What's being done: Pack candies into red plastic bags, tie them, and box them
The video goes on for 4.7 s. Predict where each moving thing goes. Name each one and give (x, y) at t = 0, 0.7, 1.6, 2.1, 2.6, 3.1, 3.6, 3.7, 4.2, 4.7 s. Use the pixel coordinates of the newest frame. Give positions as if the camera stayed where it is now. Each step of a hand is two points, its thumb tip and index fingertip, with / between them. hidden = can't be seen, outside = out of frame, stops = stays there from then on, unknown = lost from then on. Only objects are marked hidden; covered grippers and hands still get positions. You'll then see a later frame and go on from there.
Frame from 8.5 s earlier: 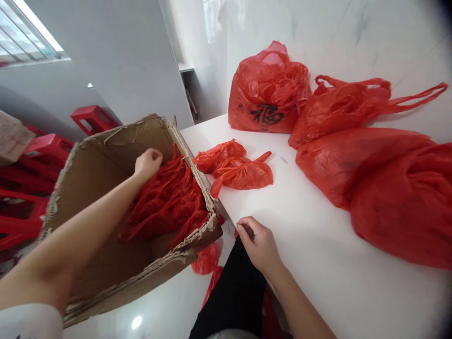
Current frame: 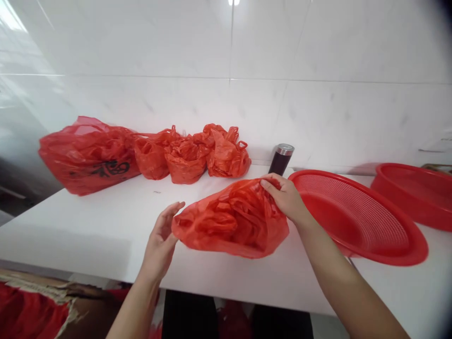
large red bag holding spare bags: (232, 221) (223, 229) (165, 198) (167, 199) (167, 199) (178, 199) (191, 222) (191, 214) (165, 199) (166, 206)
thin red plastic bag: hidden hidden hidden hidden hidden hidden hidden (222, 186) (257, 179) (260, 226)
red plastic colander: (357, 217) (357, 217) (344, 206) (436, 189) stops
red plastic colander: (415, 193) (415, 193) (415, 193) (415, 193) (428, 252) (386, 238) stops
left hand: (181, 224)/(178, 206) (208, 226)/(207, 218) (161, 231)/(135, 222) (150, 236)/(126, 229) (146, 229)/(124, 224) (161, 212)/(157, 208) (171, 220)/(171, 220) (166, 216)/(164, 217) (137, 209)/(120, 207) (236, 240)/(236, 222)
right hand: (260, 182)/(257, 184) (245, 192)/(240, 193) (331, 224)/(326, 216) unknown

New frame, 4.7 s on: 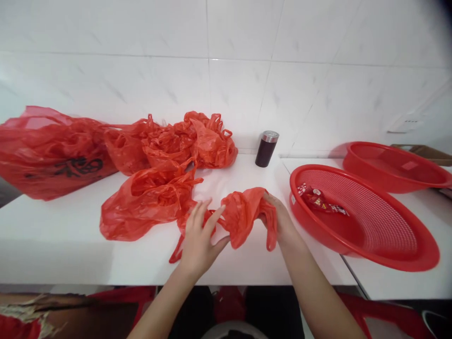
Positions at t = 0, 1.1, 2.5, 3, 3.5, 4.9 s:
thin red plastic bag: (246, 215) (250, 240) (256, 228) (295, 289) (282, 263) (270, 236)
handful of wrapped candies: (320, 201) (320, 201) (320, 201) (310, 194) (303, 189) (275, 231)
left hand: (223, 231)/(222, 212) (228, 222)/(227, 225) (204, 234)/(214, 219) (241, 271)/(253, 229) (234, 234)/(219, 206) (239, 243)/(240, 222)
right hand: (262, 190)/(254, 196) (292, 201)/(290, 199) (320, 235)/(295, 217) unknown

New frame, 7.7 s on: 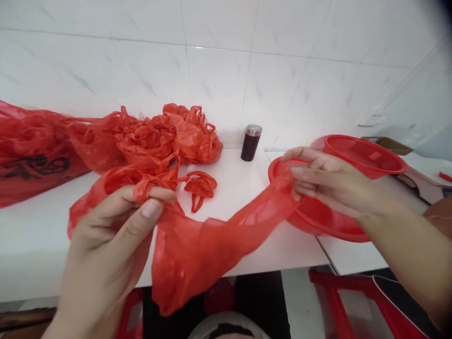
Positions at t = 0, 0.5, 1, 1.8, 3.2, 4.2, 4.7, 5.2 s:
thin red plastic bag: (201, 252) (228, 232) (195, 256) (216, 241) (219, 224) (177, 203) (11, 230) (23, 237)
left hand: (127, 192)/(125, 181) (202, 201)/(202, 163) (209, 190)/(214, 211) (196, 214)/(200, 222) (196, 210)/(196, 209) (152, 195)/(152, 197) (12, 205)/outside (135, 180)/(129, 168)
right hand: (298, 162)/(291, 154) (262, 174)/(265, 171) (229, 205)/(232, 207) (232, 198)/(238, 213) (234, 208)/(241, 211) (242, 204)/(245, 206) (239, 207)/(242, 207) (240, 211)/(241, 212)

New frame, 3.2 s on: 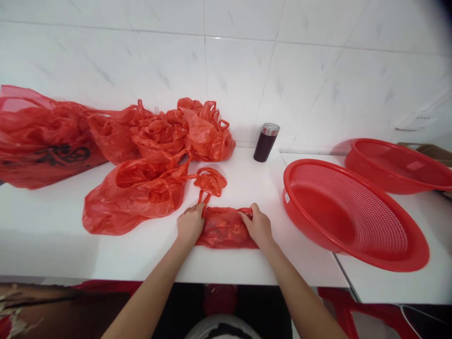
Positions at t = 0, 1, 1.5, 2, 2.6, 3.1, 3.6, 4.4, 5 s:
thin red plastic bag: (226, 229) (183, 209) (30, 216) (19, 236) stops
small crumpled red bag: (210, 182) (210, 182) (210, 182) (210, 182) (210, 182) (210, 182) (210, 182) (210, 182) (219, 198)
red plastic colander: (399, 167) (399, 167) (399, 167) (399, 167) (399, 167) (414, 162) (405, 174) (368, 220) (362, 200)
few wrapped candies: hidden hidden hidden hidden hidden hidden hidden (345, 232) (348, 212)
left hand: (203, 210)/(203, 208) (158, 195)/(159, 196) (33, 191)/(9, 203) (143, 176)/(138, 163) (223, 236)/(227, 226) unknown
right hand: (243, 211)/(250, 216) (252, 209)/(255, 211) (249, 212)/(252, 212) (249, 217)/(251, 218) (390, 227)/(390, 223) (380, 177)/(390, 171) unknown

